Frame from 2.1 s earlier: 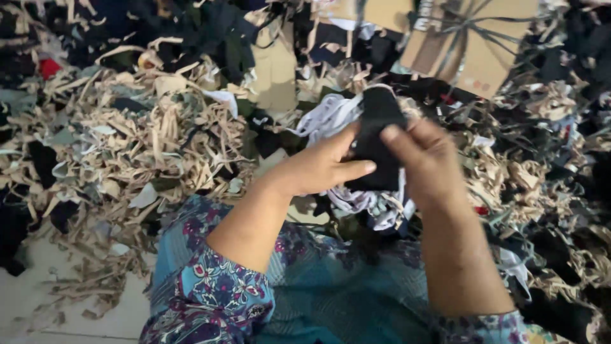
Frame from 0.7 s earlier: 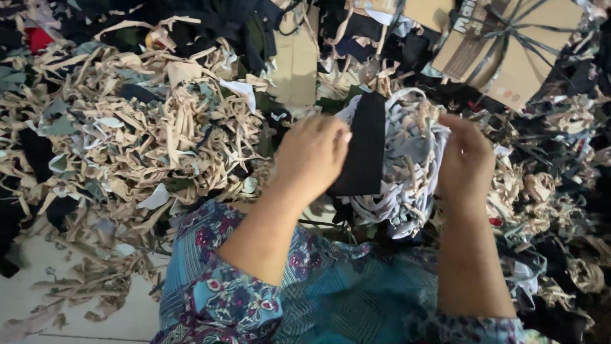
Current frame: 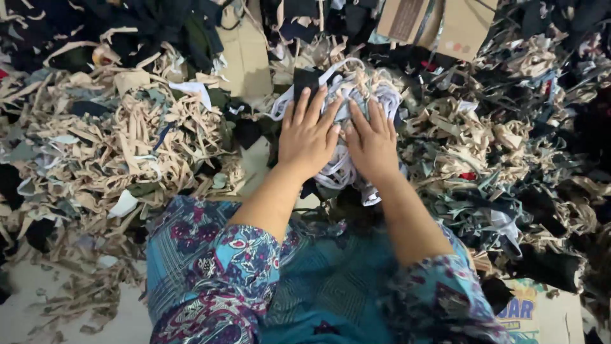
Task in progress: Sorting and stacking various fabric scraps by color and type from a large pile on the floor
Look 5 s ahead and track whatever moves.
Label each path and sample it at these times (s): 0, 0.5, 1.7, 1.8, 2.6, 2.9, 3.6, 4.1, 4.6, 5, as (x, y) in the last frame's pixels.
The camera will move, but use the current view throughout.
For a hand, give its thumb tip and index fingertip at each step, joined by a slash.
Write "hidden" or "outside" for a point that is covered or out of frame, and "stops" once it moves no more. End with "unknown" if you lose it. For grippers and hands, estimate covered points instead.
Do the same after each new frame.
navy fabric strip: hidden hidden (524, 179) (490, 188) (418, 78) (330, 125) (349, 96) (356, 115) (344, 153) (378, 146)
white fabric piece: hidden hidden (434, 158) (385, 151) (268, 77) (237, 67) (312, 102) (272, 81) (302, 95) (344, 123)
left hand: (338, 128)/(340, 99) (344, 130)/(348, 98) (411, 168)/(400, 115) (398, 154)/(388, 125) (268, 72)/(265, 64) (234, 63)/(234, 46) (315, 97)/(326, 88) (277, 72)/(281, 54) (306, 83)/(307, 77) (348, 116)/(359, 104)
right hand: (348, 130)/(352, 104) (413, 111)/(410, 99) (459, 178)/(465, 131) (449, 170)/(432, 116) (444, 95)/(442, 81) (357, 132)/(315, 117) (412, 128)/(407, 125) (426, 155)/(417, 149) (370, 171)/(364, 162) (391, 128)/(388, 134)

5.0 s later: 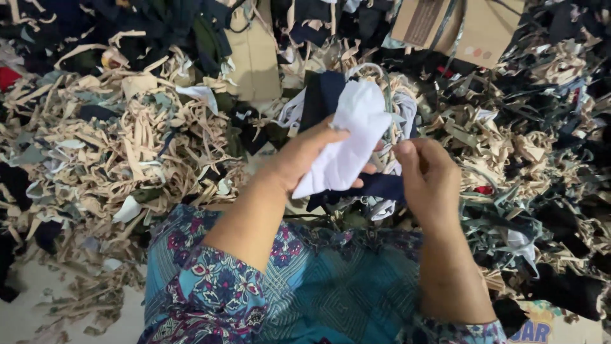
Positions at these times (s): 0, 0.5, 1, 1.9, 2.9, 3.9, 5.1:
white fabric piece: hidden hidden hidden (455, 147) (369, 88) hidden (379, 84)
white fabric piece: (348, 139) (405, 132) (408, 148) (346, 117) (250, 63) (344, 107) (282, 79)
left hand: (352, 132)/(365, 118) (364, 132)/(383, 94) (404, 148)/(419, 155) (318, 101)/(336, 102) (204, 52)/(208, 39) (332, 96)/(335, 90) (236, 76)/(247, 55)
right hand: (398, 144)/(396, 150) (444, 128)/(436, 121) (434, 141)/(433, 133) (505, 138)/(497, 120) (358, 112)/(353, 90) (369, 103)/(373, 92) (566, 139)/(573, 128)

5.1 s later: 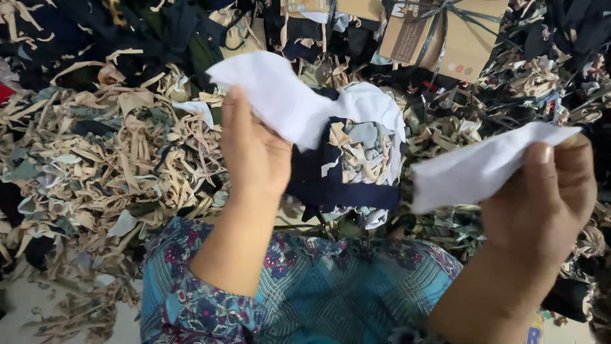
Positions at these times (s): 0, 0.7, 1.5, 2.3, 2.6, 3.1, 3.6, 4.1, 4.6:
white fabric piece: (482, 167) (395, 146) (354, 173) stops
white fabric piece: hidden hidden hidden hidden hidden (429, 113) (319, 167) (300, 134) (300, 134)
white fabric piece: (277, 96) (309, 104) (317, 111) (350, 115) (362, 121) (267, 92) (204, 74) (211, 73) (325, 97)
left hand: (233, 93)/(243, 73) (271, 83)/(281, 70) (292, 98)/(297, 81) (345, 132)/(360, 153) (364, 149)/(376, 116) (225, 90)/(254, 76) (166, 82)/(177, 60) (171, 77)/(182, 54) (325, 106)/(337, 102)
right hand: (541, 149)/(546, 138) (417, 125)/(422, 124) (415, 129)/(421, 120) (360, 139)/(362, 137) (373, 137)/(375, 134) (487, 127)/(468, 92) (351, 140)/(339, 140) (326, 102)/(329, 84) (364, 132)/(361, 117)

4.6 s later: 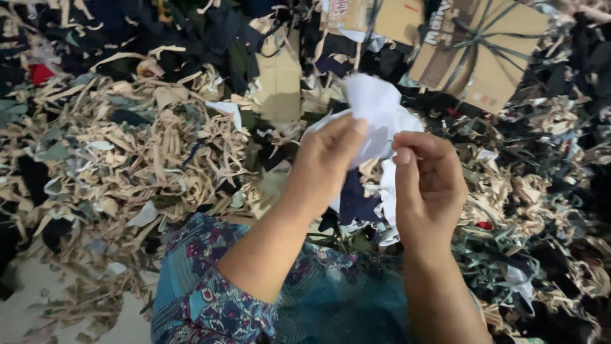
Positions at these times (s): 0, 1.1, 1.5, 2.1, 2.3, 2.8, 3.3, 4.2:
white fabric piece: hidden (431, 150) (510, 134) (372, 120) stops
white fabric piece: (372, 115) (358, 129) (277, 95) (386, 163) (422, 189) (378, 203) (378, 211) (364, 211)
left hand: (373, 123)/(381, 120) (330, 118)/(336, 111) (238, 97)/(249, 80) (376, 154)/(385, 139) (391, 209)/(398, 184) (346, 193)/(345, 181) (346, 196)/(345, 182) (368, 163)/(373, 140)
right hand: (405, 151)/(403, 137) (488, 158)/(486, 155) (541, 148)/(552, 144) (376, 168)/(383, 145) (450, 176)/(451, 169) (414, 205)/(412, 208) (416, 211)/(413, 214) (368, 169)/(379, 147)

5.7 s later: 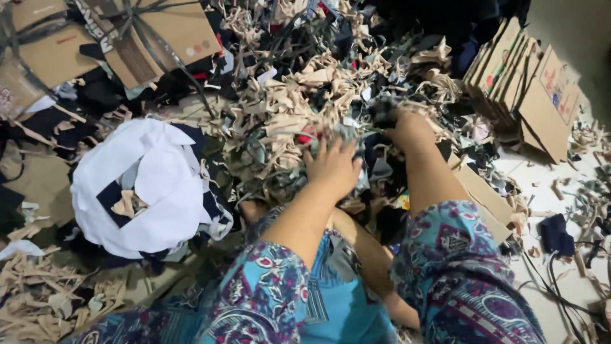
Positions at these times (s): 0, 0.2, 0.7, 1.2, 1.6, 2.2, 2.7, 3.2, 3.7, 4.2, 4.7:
long black fabric piece: (385, 113) (384, 111) (359, 94) (289, 164) (288, 174) (319, 236) (97, 261) (120, 265) (84, 245) (102, 210) (85, 191)
gray-green fabric strip: hidden (366, 126) (358, 95) (326, 181) (377, 206) (306, 225) hidden hidden hidden hidden hidden
left hand: (361, 161)/(356, 142) (359, 172)/(354, 163) (305, 172)/(310, 166) (283, 190)/(294, 180) (275, 210)/(280, 192) (260, 246)/(276, 223) outside/(10, 312) outside outside (4, 160)/(8, 151) outside
right hand: (384, 132)/(391, 118) (400, 105)/(395, 96) (375, 88)/(372, 66) (352, 196)/(353, 153) (406, 197)/(405, 184) (328, 221)/(317, 200) (328, 202)/(312, 177) (146, 287)/(144, 284) (97, 269)/(100, 262) (104, 246)/(111, 225) (122, 196)/(114, 200)

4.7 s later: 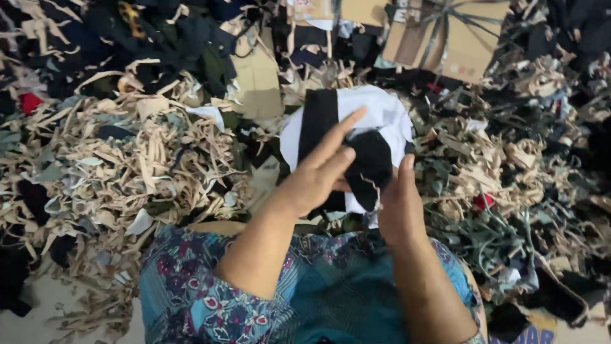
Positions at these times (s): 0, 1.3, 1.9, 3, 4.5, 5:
rounded black fabric piece: (368, 167) (367, 148) stops
black notched fabric piece: hidden hidden hidden outside (351, 145) (379, 163)
left hand: (355, 148)/(364, 97) (338, 136)/(345, 120) (350, 155)/(356, 128) (502, 257)/(519, 246) (308, 130)/(291, 122) (358, 155)/(362, 140)
right hand: (410, 169)/(371, 156) (392, 167)/(385, 155) (355, 153)/(360, 125) outside (384, 168)/(411, 135) (402, 161)/(406, 159)

